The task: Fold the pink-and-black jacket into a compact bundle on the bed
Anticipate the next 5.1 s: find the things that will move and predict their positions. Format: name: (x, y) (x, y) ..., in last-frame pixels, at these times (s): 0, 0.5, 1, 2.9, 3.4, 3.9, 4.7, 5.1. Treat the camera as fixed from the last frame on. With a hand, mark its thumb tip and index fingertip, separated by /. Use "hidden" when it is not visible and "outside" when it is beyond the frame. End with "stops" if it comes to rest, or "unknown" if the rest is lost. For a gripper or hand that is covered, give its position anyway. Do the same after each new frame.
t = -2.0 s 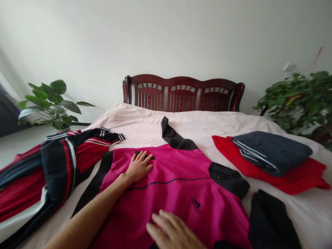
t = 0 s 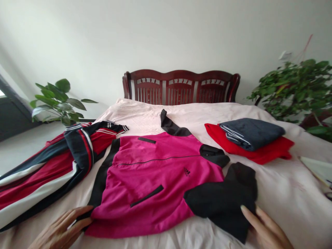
pink-and-black jacket: (158, 169) (161, 157) (163, 161) (163, 161) (162, 160) (161, 162) (166, 162) (167, 162)
left hand: (80, 227)/(92, 221) (109, 156)/(108, 157) (111, 168)/(108, 161) (106, 168)/(105, 167) (116, 164)/(114, 164) (100, 169)/(98, 164) (172, 156)/(174, 157) (173, 157)/(171, 157)

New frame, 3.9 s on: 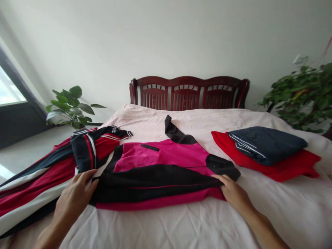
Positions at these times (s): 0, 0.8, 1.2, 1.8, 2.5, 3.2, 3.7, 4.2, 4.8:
left hand: (100, 177)/(99, 171) (176, 167)/(177, 168) (177, 167)/(175, 167) (176, 167)/(176, 169) (171, 162)/(168, 159) (125, 175)/(124, 170) (115, 177)/(116, 165) (111, 173)/(110, 168) (140, 203)/(145, 198)
right hand: (224, 185)/(211, 174) (222, 184)/(210, 178) (222, 190)/(209, 184) (224, 190)/(209, 179) (224, 185)/(215, 175) (225, 185)/(215, 175) (224, 187)/(210, 174) (213, 185)/(206, 188) (178, 170)/(179, 161)

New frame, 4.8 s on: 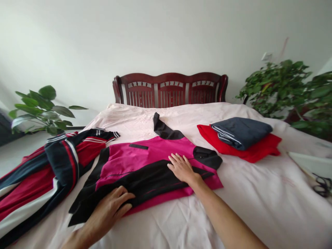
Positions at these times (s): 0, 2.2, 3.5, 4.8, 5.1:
pink-and-black jacket: (155, 173) (156, 166) (160, 172) (160, 176) (160, 175)
left hand: (130, 204)/(136, 197) (112, 152)/(115, 152) (144, 176)/(146, 163) unknown
right hand: (168, 166)/(168, 157) (181, 130)/(180, 130) (158, 136)/(162, 136) (180, 150)/(182, 152) (181, 150)/(179, 151)

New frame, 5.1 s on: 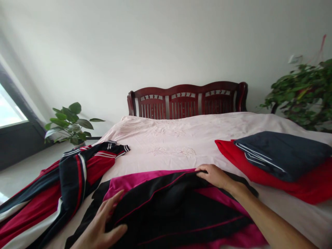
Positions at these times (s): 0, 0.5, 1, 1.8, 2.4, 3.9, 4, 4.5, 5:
pink-and-black jacket: (171, 207) (172, 211) (171, 210) (165, 213) (162, 213) (160, 210) (159, 211) (160, 208) (162, 206)
left hand: (121, 221)/(122, 191) (78, 198)/(89, 188) (110, 186)/(113, 177) (111, 185)/(107, 185) (117, 182)/(123, 172) (130, 193)/(131, 184) (135, 197)/(137, 185) (169, 194)/(174, 186) (160, 173)/(163, 177)
right hand: (197, 173)/(195, 174) (203, 171)/(205, 174) (197, 165)/(199, 169) (173, 217)/(162, 208) (170, 192)/(164, 186) (195, 190)/(196, 178) (203, 193)/(200, 183) (188, 195)/(186, 192) (187, 189)/(182, 186)

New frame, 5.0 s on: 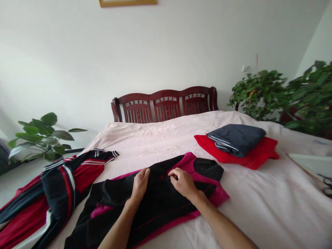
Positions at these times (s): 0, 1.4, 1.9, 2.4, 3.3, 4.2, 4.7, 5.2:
pink-and-black jacket: (153, 195) (154, 207) (153, 203) (155, 204) (152, 207) (154, 207) (155, 205) (156, 204)
left hand: (149, 168)/(152, 172) (102, 183)/(95, 186) (94, 166)/(93, 166) (87, 191)/(81, 190) (83, 242)/(82, 241) (93, 227)/(100, 218) (105, 195)/(113, 184) (101, 191)/(108, 182)
right hand: (172, 177)/(168, 175) (167, 202)/(165, 207) (172, 184)/(162, 169) (173, 181)/(165, 170) (185, 198)/(184, 204) (173, 193)/(169, 193) (165, 171)/(165, 174) (168, 174)/(163, 173)

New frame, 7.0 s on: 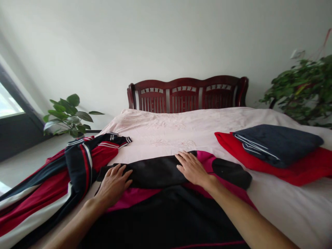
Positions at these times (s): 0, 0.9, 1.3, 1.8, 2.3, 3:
pink-and-black jacket: (166, 197) (168, 204) (172, 202) (171, 196) (169, 196) (166, 194)
left hand: (129, 179)/(133, 171) (96, 217)/(96, 210) (100, 210)/(96, 210) (109, 186)/(109, 185) (129, 200)/(131, 191) (122, 203)/(124, 189)
right hand: (180, 166)/(177, 156) (183, 186)/(183, 188) (185, 185)/(187, 188) (185, 178)/(188, 183) (228, 213)/(223, 205) (215, 185)/(218, 185)

